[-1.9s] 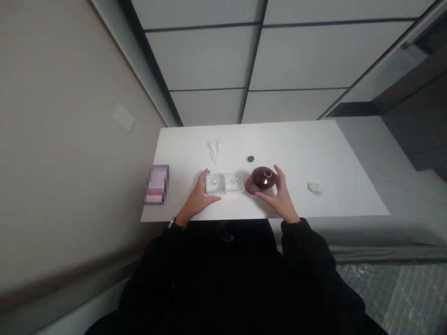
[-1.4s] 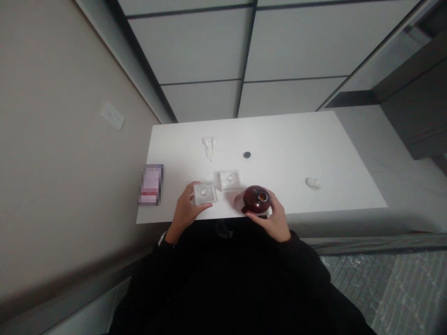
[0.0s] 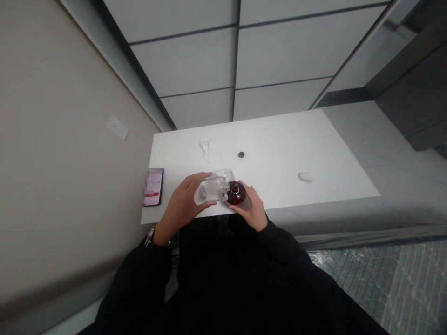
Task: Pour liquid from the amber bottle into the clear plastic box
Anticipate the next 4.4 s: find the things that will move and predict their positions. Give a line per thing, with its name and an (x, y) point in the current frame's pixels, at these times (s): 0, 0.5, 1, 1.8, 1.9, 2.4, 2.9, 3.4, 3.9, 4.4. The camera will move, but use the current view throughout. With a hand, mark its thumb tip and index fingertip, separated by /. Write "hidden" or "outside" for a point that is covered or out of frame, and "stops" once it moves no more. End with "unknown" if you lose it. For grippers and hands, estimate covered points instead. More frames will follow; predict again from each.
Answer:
clear square container: (211, 191) (213, 190) (213, 190) (214, 190) (214, 190) (214, 190) (216, 189) (217, 189) stops
left hand: (215, 201)/(213, 175) (217, 202)/(221, 172) (218, 202)/(223, 173) (218, 201)/(222, 173) (218, 201)/(223, 173) (218, 202)/(224, 174) (221, 201)/(224, 178) (221, 201)/(226, 178) stops

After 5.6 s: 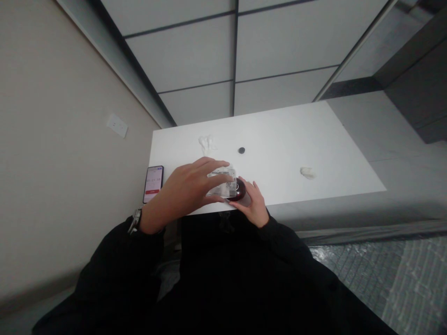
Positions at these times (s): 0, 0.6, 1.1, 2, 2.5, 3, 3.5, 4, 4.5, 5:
clear square container: (223, 185) (226, 185) (229, 184) (235, 185) (240, 186) (234, 186) (218, 184) (215, 183) (228, 184) (238, 184)
left hand: (224, 195)/(231, 180) (229, 197)/(233, 181) (232, 196)/(236, 182) (239, 198)/(244, 184) (243, 197)/(249, 183) (245, 201)/(247, 170) (222, 201)/(216, 162) (220, 199)/(208, 165) (231, 202)/(233, 159) (237, 197)/(251, 161)

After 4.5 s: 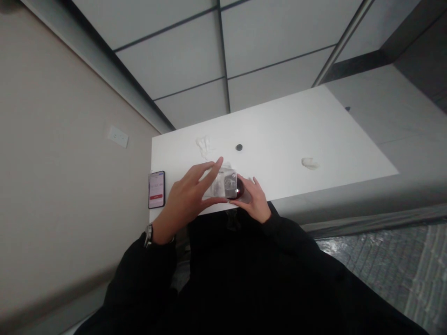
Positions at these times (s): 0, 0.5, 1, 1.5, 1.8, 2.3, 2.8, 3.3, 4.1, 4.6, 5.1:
amber bottle: (238, 190) (240, 191) (241, 192) (237, 189) (234, 188) (244, 187) (284, 164) (271, 170) (234, 187) stops
clear square container: (221, 184) (231, 184) (238, 184) (219, 185) (203, 188) (198, 178) hidden hidden hidden hidden hidden
clear square container: (226, 167) (226, 167) (226, 167) (226, 167) (226, 167) (226, 167) (226, 167) (212, 174) (199, 186) (205, 184) (207, 185)
left hand: (227, 202)/(223, 159) (233, 197)/(242, 159) (242, 196)/(254, 162) (226, 198)/(221, 165) (210, 200)/(197, 175) (202, 186)/(193, 173) (227, 184)/(222, 162) (220, 183)/(208, 155) (208, 195)/(193, 169) (212, 196)/(204, 168) (214, 195)/(213, 166)
right hand: (228, 201)/(235, 175) (229, 200)/(235, 176) (229, 200)/(235, 176) (228, 200)/(234, 176) (228, 201)/(233, 178) (240, 199)/(246, 178) (275, 173)/(289, 159) (263, 180)/(276, 163) (228, 199)/(233, 177) stops

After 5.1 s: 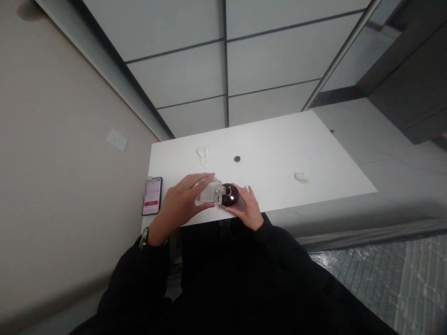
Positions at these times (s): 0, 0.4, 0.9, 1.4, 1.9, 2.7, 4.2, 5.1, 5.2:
clear square container: (209, 193) (208, 192) (208, 192) (209, 191) (210, 191) (213, 191) (219, 193) stops
left hand: (215, 203)/(215, 175) (215, 201)/(218, 176) (215, 200)/(218, 178) (214, 200)/(219, 178) (211, 198)/(217, 177) (211, 198)/(220, 176) (213, 188)/(223, 181) (219, 201)/(223, 187) (220, 203)/(223, 189)

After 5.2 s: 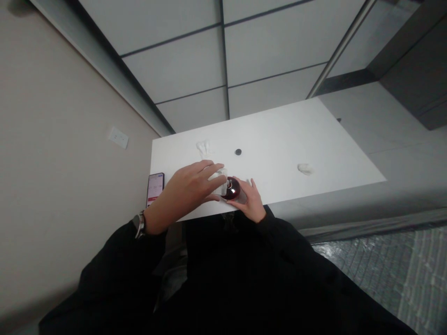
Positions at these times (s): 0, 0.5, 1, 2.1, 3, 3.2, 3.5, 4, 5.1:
clear square container: (219, 185) (222, 185) (225, 184) (229, 185) (197, 191) (198, 196) (195, 197) (205, 183) (216, 178)
left hand: (219, 196)/(222, 181) (223, 197)/(226, 183) (226, 198)/(230, 184) (235, 195)/(236, 182) (209, 203)/(183, 178) (208, 207)/(187, 180) (198, 208)/(184, 180) (214, 197)/(198, 166) (218, 194)/(213, 158)

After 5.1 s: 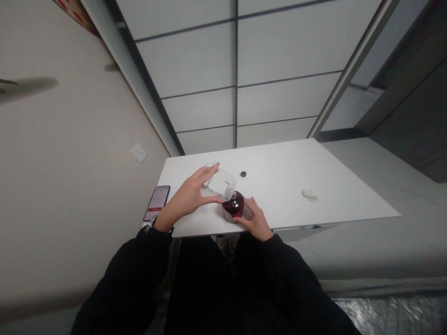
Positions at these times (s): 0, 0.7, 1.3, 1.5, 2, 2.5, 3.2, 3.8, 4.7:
clear square container: (222, 182) (230, 183) (231, 183) (232, 183) (234, 184) (235, 185) (236, 185) (236, 185) (222, 176)
left hand: (223, 200)/(222, 163) (225, 199)/(232, 163) (226, 197)/(236, 164) (226, 197)/(238, 164) (225, 194)/(240, 165) (230, 192)/(242, 165) (231, 192)/(245, 167) (231, 193)/(247, 167) (224, 186)/(222, 168)

